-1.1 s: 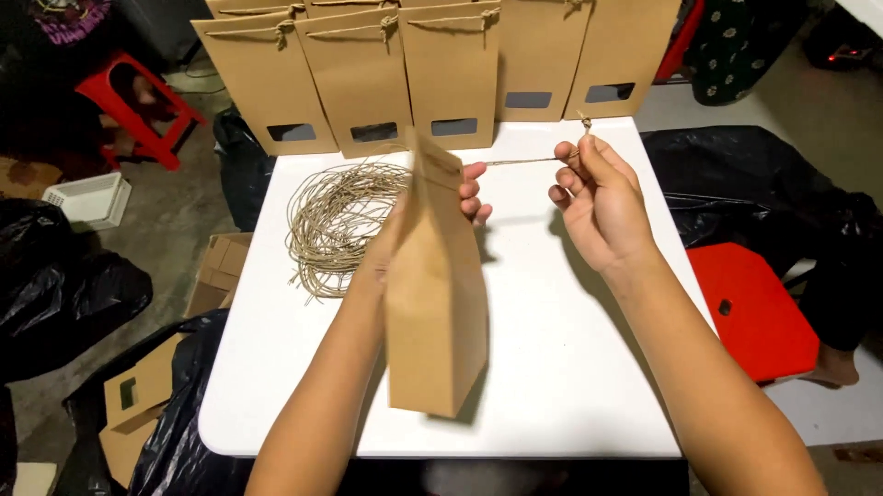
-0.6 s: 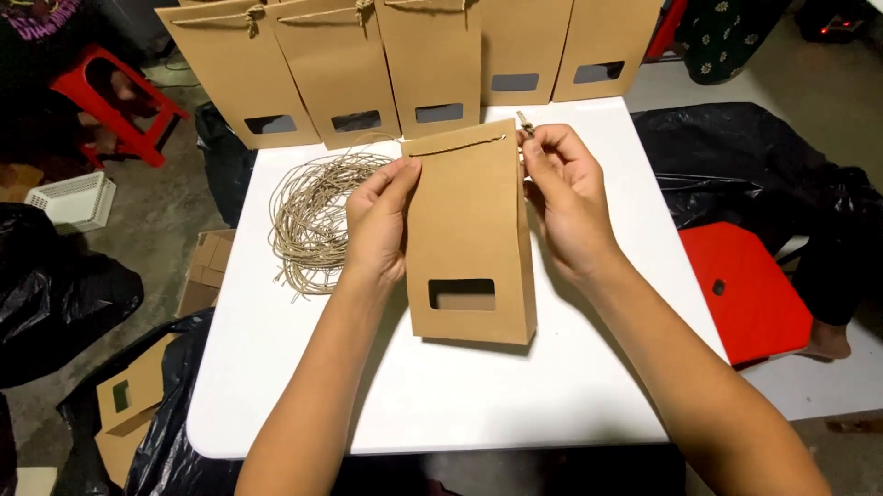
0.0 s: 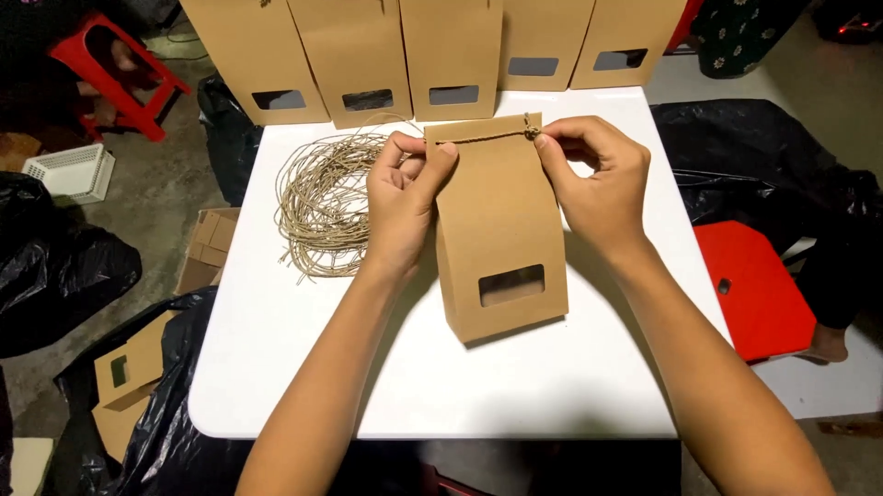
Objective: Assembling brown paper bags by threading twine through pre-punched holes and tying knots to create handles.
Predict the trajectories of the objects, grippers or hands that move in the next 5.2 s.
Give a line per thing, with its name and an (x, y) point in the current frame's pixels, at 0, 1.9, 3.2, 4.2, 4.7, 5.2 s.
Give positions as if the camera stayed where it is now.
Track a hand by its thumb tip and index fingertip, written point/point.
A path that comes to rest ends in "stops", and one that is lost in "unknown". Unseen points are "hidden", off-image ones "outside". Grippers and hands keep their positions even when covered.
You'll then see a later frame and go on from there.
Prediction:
brown paper bag with window: (498, 227) (508, 215) (519, 231) (532, 230) (535, 225) (539, 227)
knotted piece of twine: (499, 136) (518, 125) (567, 116) (568, 113) (569, 111) hidden
left hand: (447, 148)/(438, 152) (707, 476)/(726, 462) (541, 106)/(536, 109) (567, 106)/(567, 98) (552, 100)/(557, 123) (564, 107)/(564, 127)
right hand: (542, 138)/(542, 138) (560, 125)/(563, 106) (580, 118)/(580, 91) (585, 117)/(582, 118) (600, 122)/(580, 113) (601, 123)/(597, 128)

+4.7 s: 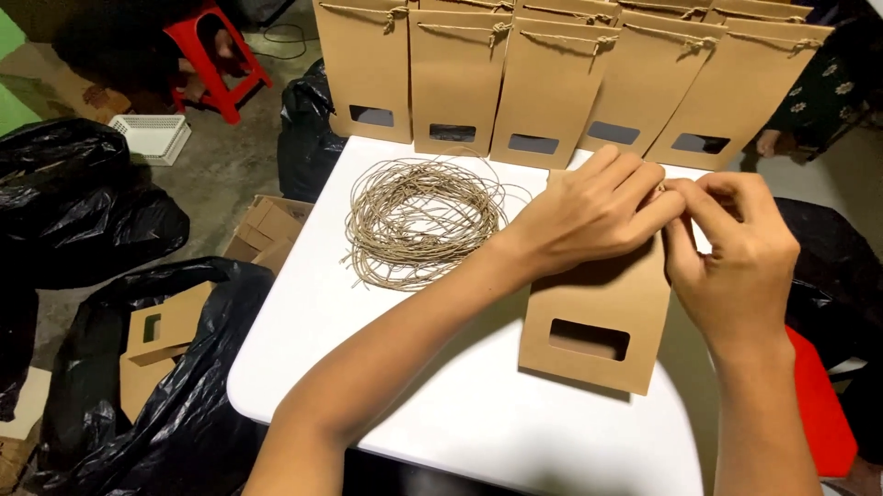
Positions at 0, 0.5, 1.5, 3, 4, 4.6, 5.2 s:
brown paper bag with window: (602, 287) (604, 289) (600, 291) (570, 291) (570, 292) (579, 294) (604, 210)
knotted piece of twine: (661, 187) hidden hidden (628, 215) hidden hidden (675, 117)
left hand: (651, 175)/(649, 196) (656, 182)/(653, 201) (649, 181)/(679, 178) (624, 203)/(665, 201) (635, 208)/(626, 212) (655, 201)/(660, 196) (666, 128)/(662, 106)
right hand: (685, 202)/(668, 190) (688, 204)/(684, 208) (681, 200)/(666, 194) (645, 224)/(644, 228) (642, 216)/(637, 197) (681, 200)/(677, 175) (599, 236)/(646, 167)

